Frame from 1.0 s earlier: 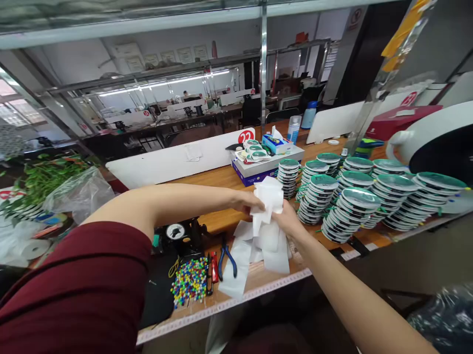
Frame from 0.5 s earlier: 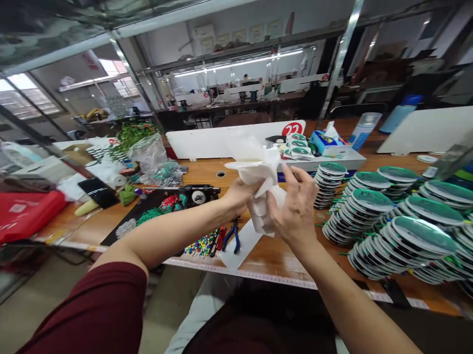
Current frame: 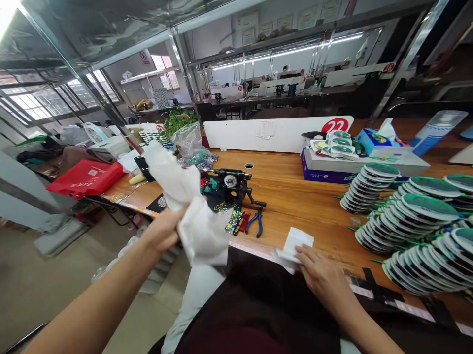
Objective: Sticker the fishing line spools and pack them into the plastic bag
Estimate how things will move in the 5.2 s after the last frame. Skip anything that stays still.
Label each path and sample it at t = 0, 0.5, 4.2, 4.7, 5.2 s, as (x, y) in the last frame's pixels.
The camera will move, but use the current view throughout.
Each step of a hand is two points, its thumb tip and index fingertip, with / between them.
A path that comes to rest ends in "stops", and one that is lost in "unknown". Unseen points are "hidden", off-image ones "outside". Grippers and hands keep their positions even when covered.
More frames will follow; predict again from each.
bunch of white backing papers: (188, 208) (183, 308) hidden hidden hidden
left hand: (201, 205)/(201, 199) (179, 300)/(192, 293) unknown
right hand: (299, 261)/(294, 253) (201, 304)/(188, 299) unknown

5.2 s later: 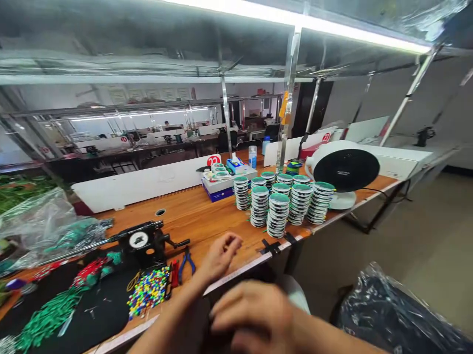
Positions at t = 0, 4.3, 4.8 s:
tall stack of green-labelled spools: (278, 211) hidden (230, 244)
short stack of green-labelled spools: (276, 231) hidden (232, 257)

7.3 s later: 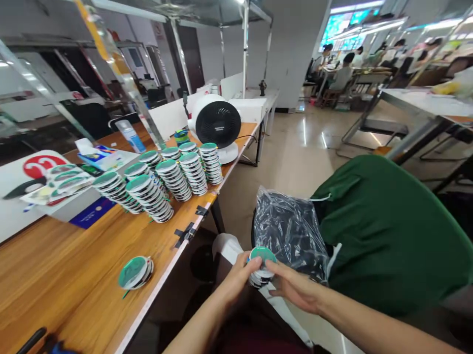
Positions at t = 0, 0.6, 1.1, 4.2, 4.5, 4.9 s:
clear plastic bag: (290, 234) (290, 234) (290, 234) (287, 228) (289, 229) (276, 228)
tall stack of green-labelled spools: (261, 266) (274, 287) (291, 292) hidden (292, 214) (292, 214)
right hand: (266, 258)/(252, 256) (288, 277)/(269, 279) (311, 279)/(290, 275) unknown

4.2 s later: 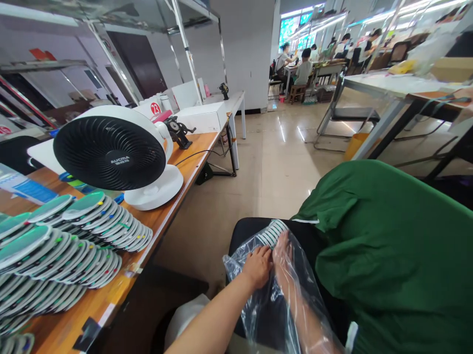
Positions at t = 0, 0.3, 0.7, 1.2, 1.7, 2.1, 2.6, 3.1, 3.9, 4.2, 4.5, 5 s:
clear plastic bag: (277, 287) (280, 288) (262, 291) stops
tall stack of green-labelled spools: (48, 256) (48, 256) (48, 256) (48, 256) (135, 256) (139, 255) (138, 274) (129, 345) (126, 346) (122, 341) (116, 334) (205, 353)
left hand: (271, 265)/(273, 252) (274, 267)/(276, 252) outside unknown

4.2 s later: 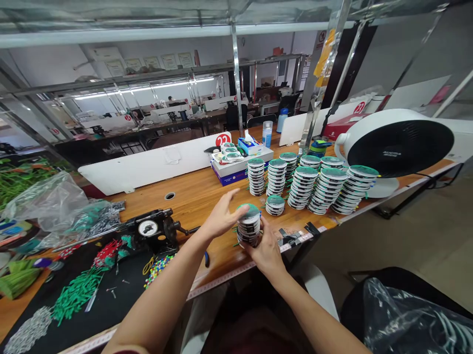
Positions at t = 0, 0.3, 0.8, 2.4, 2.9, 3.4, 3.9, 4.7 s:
clear plastic bag: (410, 322) (410, 322) (410, 322) (449, 336) (450, 337) (456, 343) (435, 351) outside
tall stack of green-labelled spools: (249, 222) (251, 218) (310, 279) outside (418, 317) (404, 287) (408, 283) (417, 279)
left hand: (249, 205)/(244, 191) (250, 208)/(258, 210) (321, 278)/(315, 267) outside outside outside outside/(392, 353) outside/(377, 351)
right hand: (243, 239)/(259, 215) (245, 234)/(262, 210) (340, 276)/(300, 254) outside (416, 319)/(439, 316) (394, 284)/(418, 284) (406, 276)/(431, 282) (415, 272)/(459, 291)

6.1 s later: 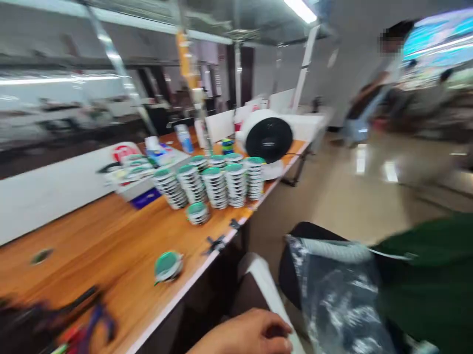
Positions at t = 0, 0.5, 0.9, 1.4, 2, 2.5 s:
short stack of green-labelled spools: (169, 266) (169, 266) (161, 280) (155, 247) (174, 246) (178, 249)
short stack of green-labelled spools: (197, 213) (197, 213) (193, 222) (179, 257) (185, 261) (184, 261)
left hand: (285, 348)/(288, 329) (162, 303)/(139, 268) (173, 285)/(149, 258) (166, 256)/(147, 228) (177, 264)/(179, 235) (163, 246)/(168, 247)

